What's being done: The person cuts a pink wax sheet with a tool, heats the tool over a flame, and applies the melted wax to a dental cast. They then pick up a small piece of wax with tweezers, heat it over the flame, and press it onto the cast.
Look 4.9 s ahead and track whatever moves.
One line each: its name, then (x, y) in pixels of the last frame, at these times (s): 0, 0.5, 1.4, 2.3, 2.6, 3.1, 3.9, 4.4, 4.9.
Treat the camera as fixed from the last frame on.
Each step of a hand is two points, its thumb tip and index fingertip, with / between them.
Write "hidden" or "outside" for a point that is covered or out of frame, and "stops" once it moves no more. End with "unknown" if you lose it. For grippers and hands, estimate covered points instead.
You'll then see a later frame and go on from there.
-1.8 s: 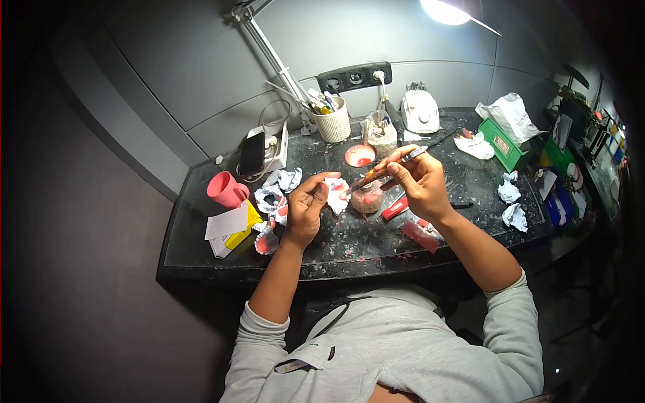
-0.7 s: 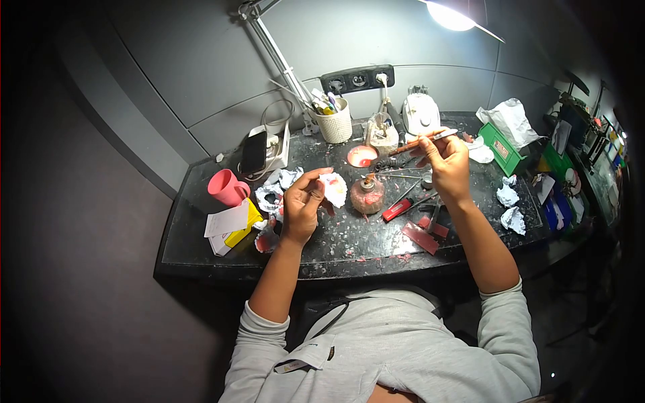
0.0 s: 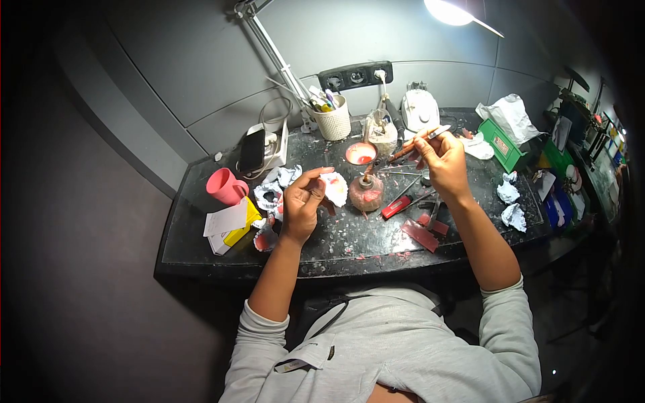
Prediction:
white dental cast with pink wax: (334, 188) (339, 193) (337, 192) (338, 192) (340, 195) (343, 197) (340, 195) (344, 196) (347, 197)
wax knife with wooden handle: (413, 147) (391, 166) (394, 167) (406, 145) (406, 151) (387, 174) (409, 145) (409, 149) (388, 174)
left hand: (323, 177)/(332, 168) (330, 180)/(339, 173) (325, 178)/(337, 172) (321, 176)/(331, 176) (325, 177)/(334, 177) (330, 180)/(337, 177) (325, 177)/(335, 182) (328, 180)/(335, 183) (329, 181)/(335, 188)
right hand: (415, 136)/(414, 137) (394, 160)/(393, 157) (399, 163)/(400, 157) (414, 138)/(413, 136) (412, 141)/(412, 140) (388, 170)/(389, 165) (416, 139)/(417, 136) (416, 140)/(415, 138) (391, 170)/(393, 165)

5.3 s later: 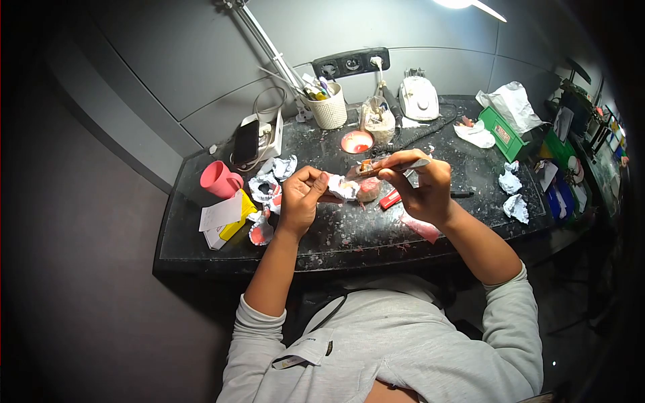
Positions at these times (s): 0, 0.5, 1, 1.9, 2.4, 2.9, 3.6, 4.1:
wax knife with wooden handle: (384, 169) (384, 172) (405, 147) (402, 143) (398, 150) (387, 167) (383, 175) (380, 181)
right hand: (381, 172)/(387, 162) (380, 176)/(384, 167) (401, 145)/(405, 140) (411, 132)/(411, 130) (407, 139)/(407, 136) (385, 166)/(390, 160) (385, 172)/(386, 164) (383, 178)/(385, 171)

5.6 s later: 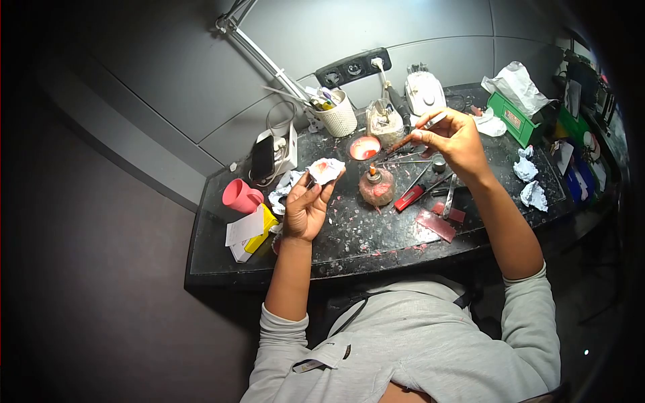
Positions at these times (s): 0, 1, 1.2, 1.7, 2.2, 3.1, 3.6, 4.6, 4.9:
white dental cast with pink wax: (326, 170) (329, 184) (329, 184) (341, 181) (341, 183) (345, 185) stops
wax knife with wooden handle: (407, 139) (407, 134) (409, 132) (408, 139) (394, 152) (386, 165) (391, 162) (407, 140) (385, 162)
left hand: (316, 184)/(321, 160) (352, 191)/(323, 164) (351, 192)/(322, 165) (352, 194)/(333, 160) (356, 196)/(334, 163) (353, 197)/(339, 160) (355, 197)/(337, 160) (356, 198)/(330, 168) (358, 199)/(334, 170)
right hand: (417, 128)/(416, 123) (417, 123)/(418, 119) (420, 121)/(421, 117) (419, 124)/(420, 121) (403, 143)/(404, 137) (392, 162)/(393, 155) (399, 155)/(400, 148) (416, 126)/(418, 122) (395, 156)/(393, 149)

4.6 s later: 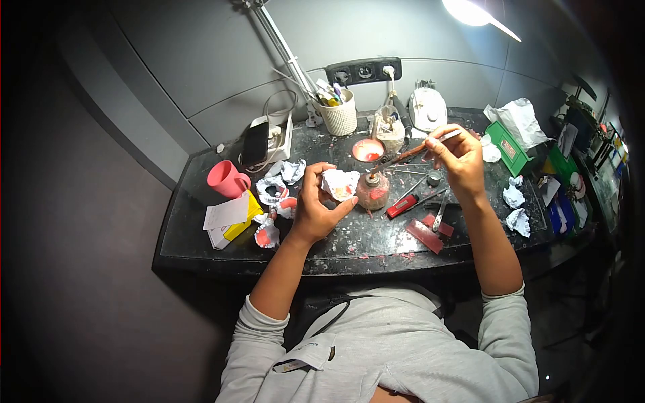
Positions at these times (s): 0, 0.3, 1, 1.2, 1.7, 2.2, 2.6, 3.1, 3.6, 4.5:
white dental cast with pink wax: (341, 184) (342, 186) (318, 178) (317, 171) (341, 180) stops
wax knife with wooden handle: (416, 150) (394, 167) (422, 141) (418, 143) (421, 148) (399, 159) (400, 159) (419, 141) (411, 147) (404, 155)
left hand: (353, 198)/(333, 164) (355, 200)/(336, 167) (341, 185)/(312, 163) (319, 172)/(311, 151) (339, 189)/(334, 154) (339, 188)/(333, 153) (336, 187)/(332, 153) (335, 184)/(330, 152) (333, 182)/(336, 156) (335, 182)/(337, 155)
right hand: (428, 139)/(430, 136) (404, 163)/(404, 156) (431, 136)/(433, 133) (427, 136)/(429, 135) (427, 137)/(429, 136) (413, 153)/(414, 146) (416, 149)/(417, 145) (429, 133)/(432, 133) (423, 138)/(425, 136) (413, 148)/(415, 144)

